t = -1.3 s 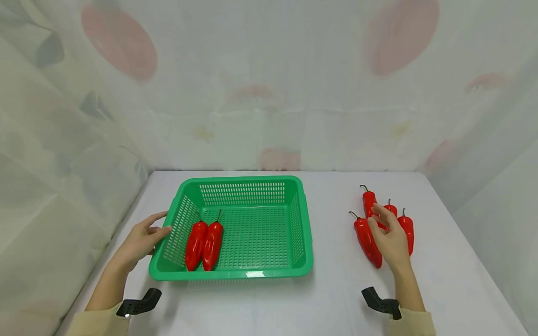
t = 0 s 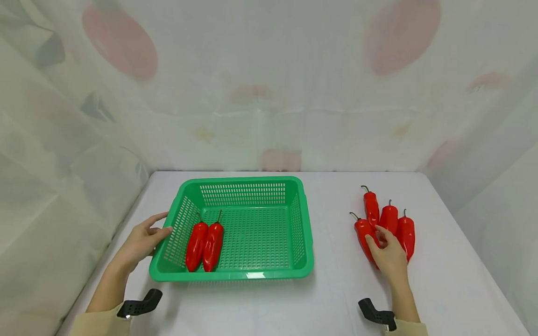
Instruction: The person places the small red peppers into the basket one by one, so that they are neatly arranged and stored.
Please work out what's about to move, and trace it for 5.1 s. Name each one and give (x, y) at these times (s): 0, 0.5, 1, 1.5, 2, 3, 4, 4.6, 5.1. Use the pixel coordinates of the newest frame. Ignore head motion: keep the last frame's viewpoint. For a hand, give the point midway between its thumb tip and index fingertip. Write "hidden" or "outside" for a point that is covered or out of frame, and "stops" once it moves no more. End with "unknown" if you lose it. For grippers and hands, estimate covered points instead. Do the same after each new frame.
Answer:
small red pepper: (367, 241) (369, 241) (369, 241) (370, 238) (368, 235) (358, 217) (343, 199) (325, 191) (303, 189)
right hand: (367, 234) (365, 236) (364, 236) (366, 235) (365, 232) (356, 213) (341, 192) (321, 185) (299, 182)

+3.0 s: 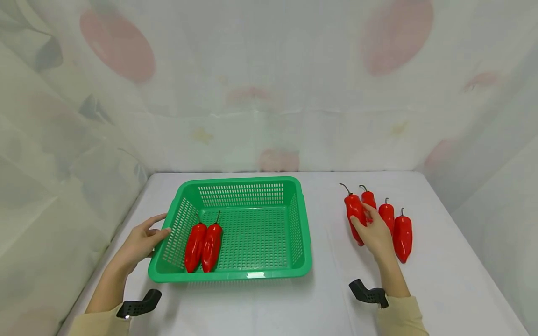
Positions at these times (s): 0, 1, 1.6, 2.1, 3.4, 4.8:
small red pepper: (356, 217) (340, 199) (322, 191) (301, 190) (261, 196) (241, 216)
right hand: (354, 212) (338, 192) (318, 185) (297, 183) (254, 188) (232, 201)

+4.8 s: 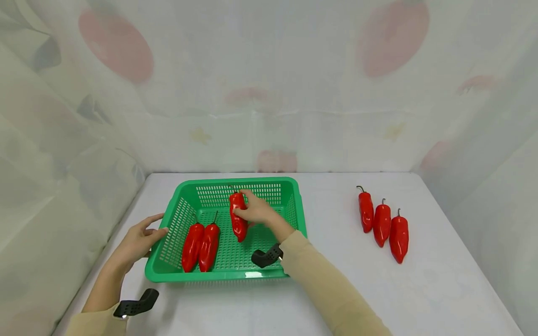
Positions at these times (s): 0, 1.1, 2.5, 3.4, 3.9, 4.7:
small red pepper: (239, 216) (230, 234) (226, 243) stops
right hand: (230, 201) (223, 221) (219, 229) (219, 228) (220, 218) (218, 205)

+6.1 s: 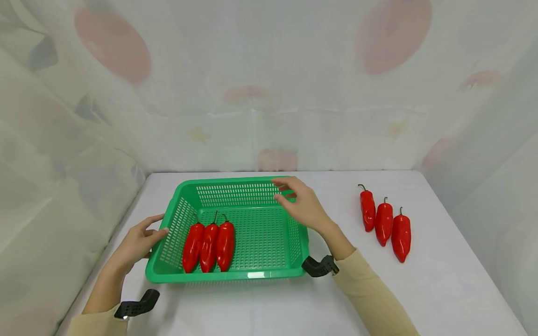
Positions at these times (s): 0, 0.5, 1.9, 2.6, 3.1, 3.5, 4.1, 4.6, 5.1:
small red pepper: (368, 210) (368, 210) (368, 210) (367, 210) (360, 208) (357, 209) stops
right hand: (268, 190) (308, 184) (363, 186) (360, 192) (355, 192) (354, 196) stops

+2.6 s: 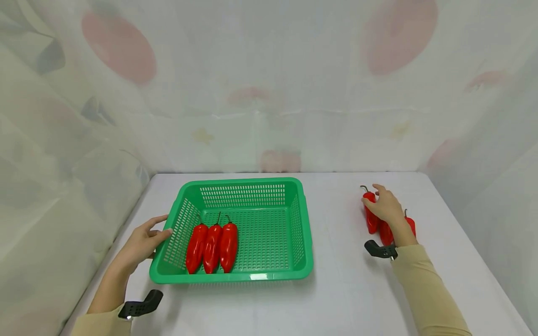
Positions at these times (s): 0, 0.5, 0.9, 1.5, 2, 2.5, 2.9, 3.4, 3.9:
small red pepper: (371, 212) (363, 210) (361, 210) (359, 211) (359, 211) (358, 210) (357, 205) (355, 198) (349, 192)
right hand: (364, 194) (359, 194) (358, 198) (356, 199) (355, 200) (354, 198) (355, 193) (352, 185) (347, 178)

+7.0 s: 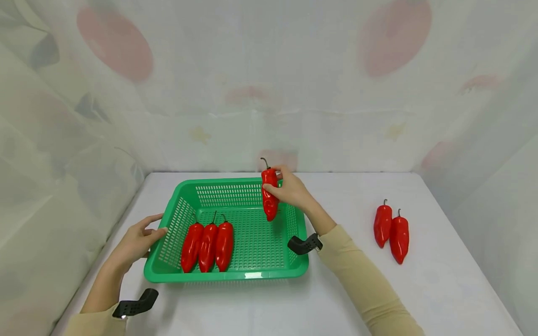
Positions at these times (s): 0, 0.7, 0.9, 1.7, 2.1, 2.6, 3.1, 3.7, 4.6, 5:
small red pepper: (270, 194) (257, 206) (253, 209) (245, 224) (243, 231) (243, 236) (242, 241) (240, 245) stops
right hand: (262, 178) (248, 191) (244, 192) (236, 207) (235, 214) (235, 220) (234, 226) (232, 226) (232, 227) (233, 221)

